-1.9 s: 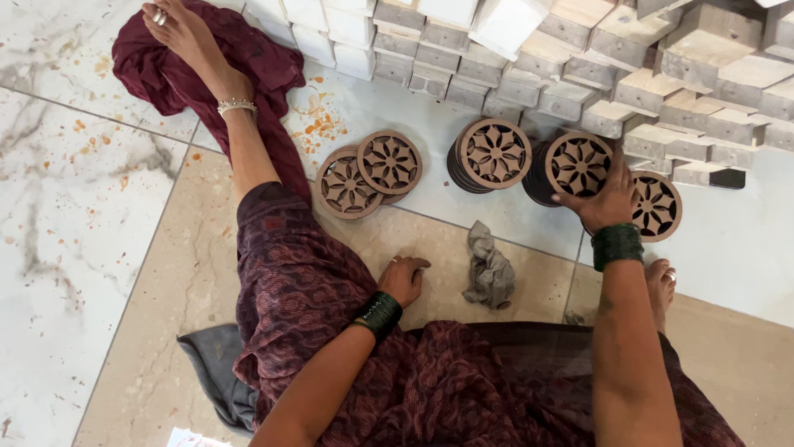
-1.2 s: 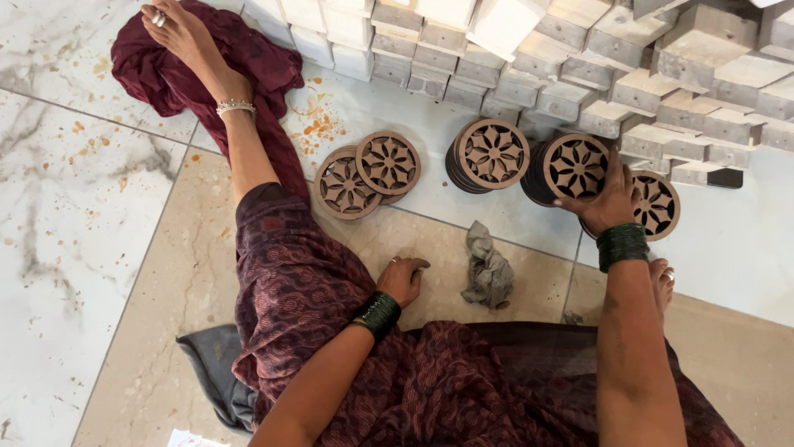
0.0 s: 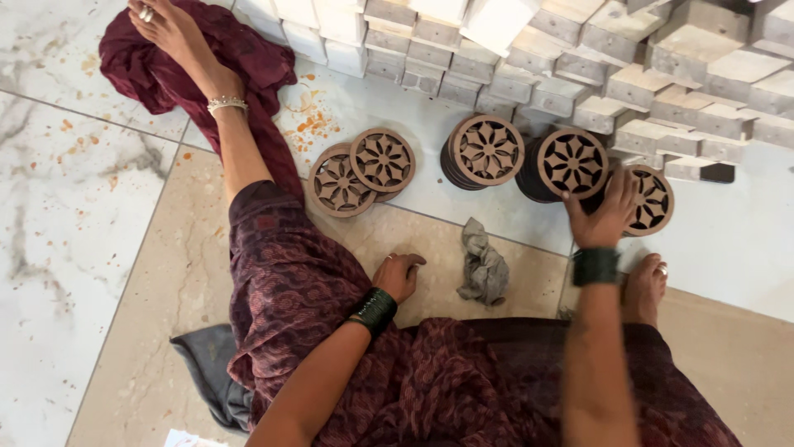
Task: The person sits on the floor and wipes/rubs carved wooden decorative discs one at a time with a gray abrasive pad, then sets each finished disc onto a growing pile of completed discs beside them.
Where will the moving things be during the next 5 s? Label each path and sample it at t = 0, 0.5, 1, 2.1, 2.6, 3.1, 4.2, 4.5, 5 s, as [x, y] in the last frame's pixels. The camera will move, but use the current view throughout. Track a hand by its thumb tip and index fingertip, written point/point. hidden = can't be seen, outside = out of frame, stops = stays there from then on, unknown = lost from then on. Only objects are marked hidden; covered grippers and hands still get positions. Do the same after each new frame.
left hand: [413, 268]/[421, 262] [416, 264]/[425, 256] [421, 263]/[429, 255] [393, 267]/[402, 265] [398, 263]/[406, 261] stops
right hand: [562, 195]/[621, 166] [484, 234]/[509, 212] [478, 237]/[485, 219] [622, 235]/[619, 221] [618, 233]/[616, 225] [625, 235]/[617, 232] [629, 235]/[622, 233] stops

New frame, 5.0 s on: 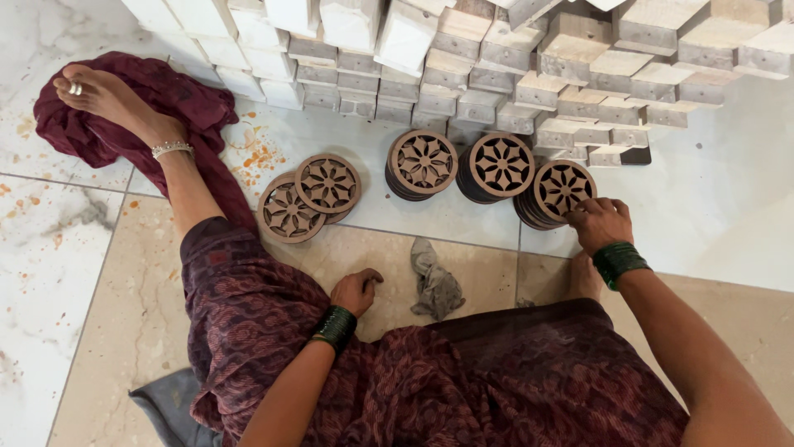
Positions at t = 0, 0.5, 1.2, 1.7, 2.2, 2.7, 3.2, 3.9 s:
left hand: [371, 282]/[378, 278] [371, 283]/[378, 280] [371, 282]/[378, 281] [370, 282]/[377, 281] [373, 282]/[380, 279] [383, 275]/[389, 272] [391, 275]/[398, 273] [395, 279]/[403, 277]
right hand: [578, 220]/[569, 220] [577, 222]/[573, 219] [575, 232]/[568, 216] [582, 233]/[567, 214] [592, 221]/[571, 212] [578, 197]/[564, 192] [489, 209]/[469, 194] [478, 199]/[455, 187]

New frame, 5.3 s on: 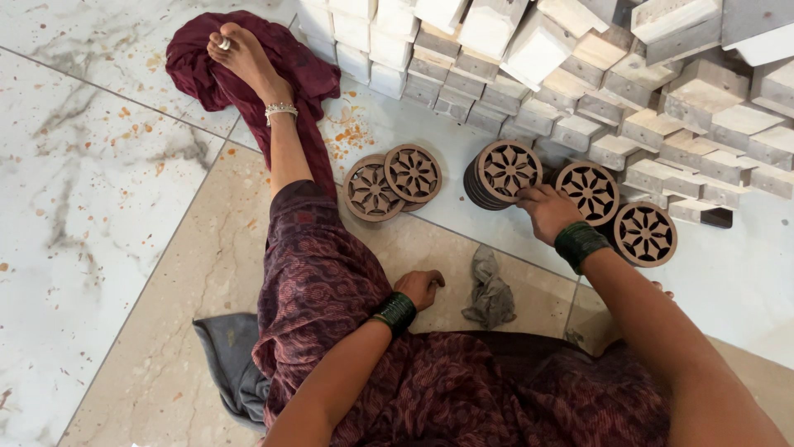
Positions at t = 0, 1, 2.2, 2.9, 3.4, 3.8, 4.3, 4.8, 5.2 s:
gray abrasive pad: [489, 289] [489, 289] [489, 289] [489, 289] [489, 289] [492, 267] [444, 265] [426, 270] [433, 264]
carved wooden disc: [412, 173] [412, 173] [412, 173] [465, 203] [432, 246] [429, 243] [433, 256] [423, 267] [429, 271]
left hand: [435, 283]/[442, 283] [434, 281]/[442, 282] [457, 297]/[468, 292] [462, 269]/[448, 244] [437, 252]/[431, 240] [429, 254]/[429, 233] [431, 278]/[436, 244] [432, 273]/[433, 258] [440, 290]/[437, 266]
right hand: [538, 214]/[518, 204] [537, 219]/[514, 203] [448, 232]/[431, 212] [485, 206]/[493, 186] [457, 239]/[463, 221] [489, 274]/[482, 248] [463, 233]/[458, 215] [432, 240]/[422, 228] [439, 249]/[429, 245]

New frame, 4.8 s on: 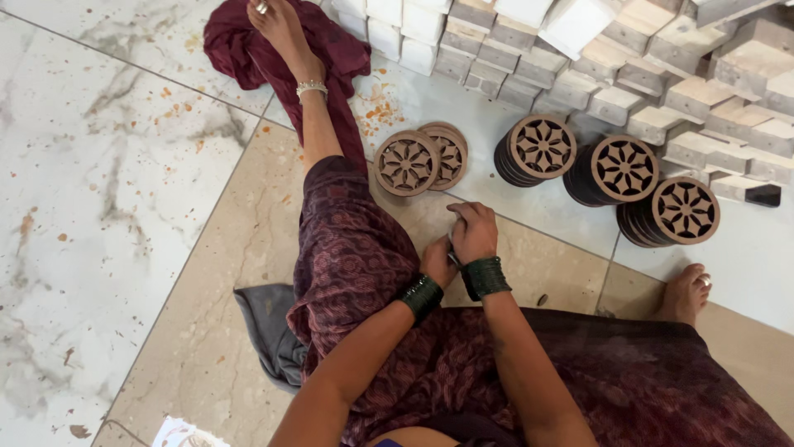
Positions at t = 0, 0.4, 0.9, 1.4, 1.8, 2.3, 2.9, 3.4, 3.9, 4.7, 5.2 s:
gray abrasive pad: [454, 247] [462, 241] [472, 254] [481, 262] [475, 252] [470, 245] [473, 247] [488, 262] stops
carved wooden disc: [450, 246] [457, 250] [466, 247] [475, 249] [469, 248] [458, 255] [460, 259] [476, 260] stops
left hand: [458, 254]/[459, 239] [466, 270]/[463, 246] [456, 265]/[467, 237] [454, 268]/[474, 243] [457, 267]/[466, 237] [456, 265]/[462, 249] [461, 264]/[464, 252] [468, 273]/[476, 252] [465, 267]/[476, 249] stops
right hand: [459, 219]/[449, 207] [467, 228]/[456, 224] [481, 222]/[471, 218] [495, 216]/[484, 221] [485, 218]/[472, 221] [469, 225]/[463, 229] [471, 227]/[464, 230] [496, 226]/[486, 234] [497, 221]/[484, 225] [495, 224]/[484, 230] [501, 217]/[488, 227]

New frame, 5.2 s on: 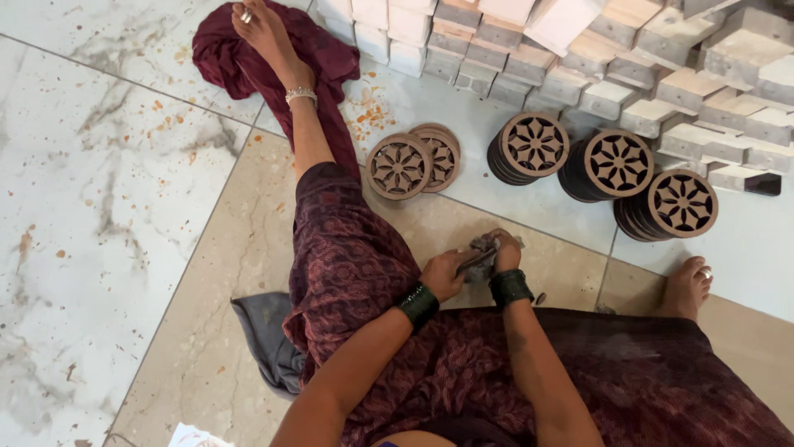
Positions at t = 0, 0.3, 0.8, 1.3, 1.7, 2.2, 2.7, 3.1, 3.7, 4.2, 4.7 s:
gray abrasive pad: [483, 257] [511, 243] [484, 257] [486, 257] [506, 239] [484, 253] [483, 249] [506, 232] [506, 234] [487, 260] [487, 261]
carved wooden disc: [475, 258] [460, 260] [473, 259] [477, 255] [458, 257] [469, 257] [472, 254] [461, 255] [460, 259] [475, 259] [479, 260]
right hand: [498, 216]/[485, 226] [469, 230]/[466, 230] [499, 219]/[486, 225] [503, 218]/[490, 222] [468, 227]/[463, 230] [493, 227]/[483, 228] [494, 221]/[482, 225] [473, 227]/[467, 229] [472, 231]/[468, 233] [497, 228]/[488, 232] [504, 219]/[490, 225]

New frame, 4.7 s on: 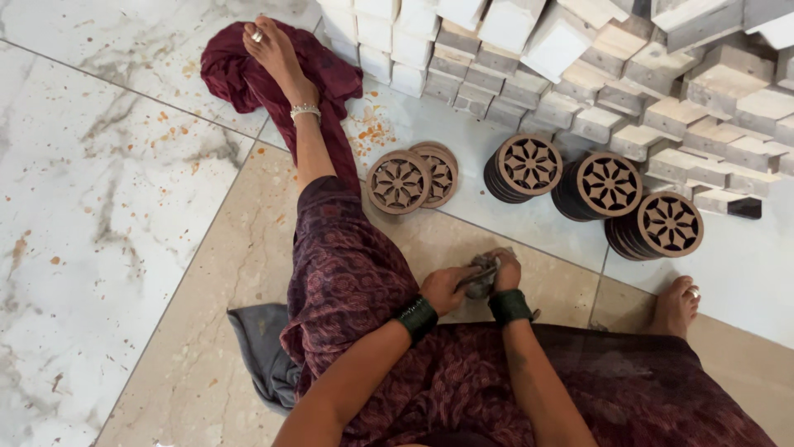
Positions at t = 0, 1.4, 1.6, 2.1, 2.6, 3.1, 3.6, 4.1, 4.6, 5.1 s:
gray abrasive pad: [481, 277] [482, 271] [501, 250] [479, 265] [480, 272] [479, 271] [472, 261] [494, 254] [484, 269] [478, 267]
carved wooden disc: [474, 276] [469, 274] [458, 271] [467, 273] [470, 273] [472, 274] [462, 269] [457, 273] [471, 277] [472, 271]
left hand: [465, 287]/[478, 264] [470, 282]/[473, 266] [462, 277]/[466, 260] [467, 284]/[472, 265] [468, 282]/[476, 263] [465, 284]/[475, 262] [462, 278]/[464, 263] [460, 281]/[460, 271] [469, 285]/[474, 266] [462, 282]/[478, 260]
right hand: [499, 236]/[485, 242] [493, 240]/[482, 245] [470, 242]/[465, 244] [485, 241]/[479, 238] [493, 238]/[482, 243] [490, 236]/[480, 246] [479, 239]/[468, 241] [468, 243]/[463, 246] [495, 240]/[485, 244] [494, 236]/[481, 240]

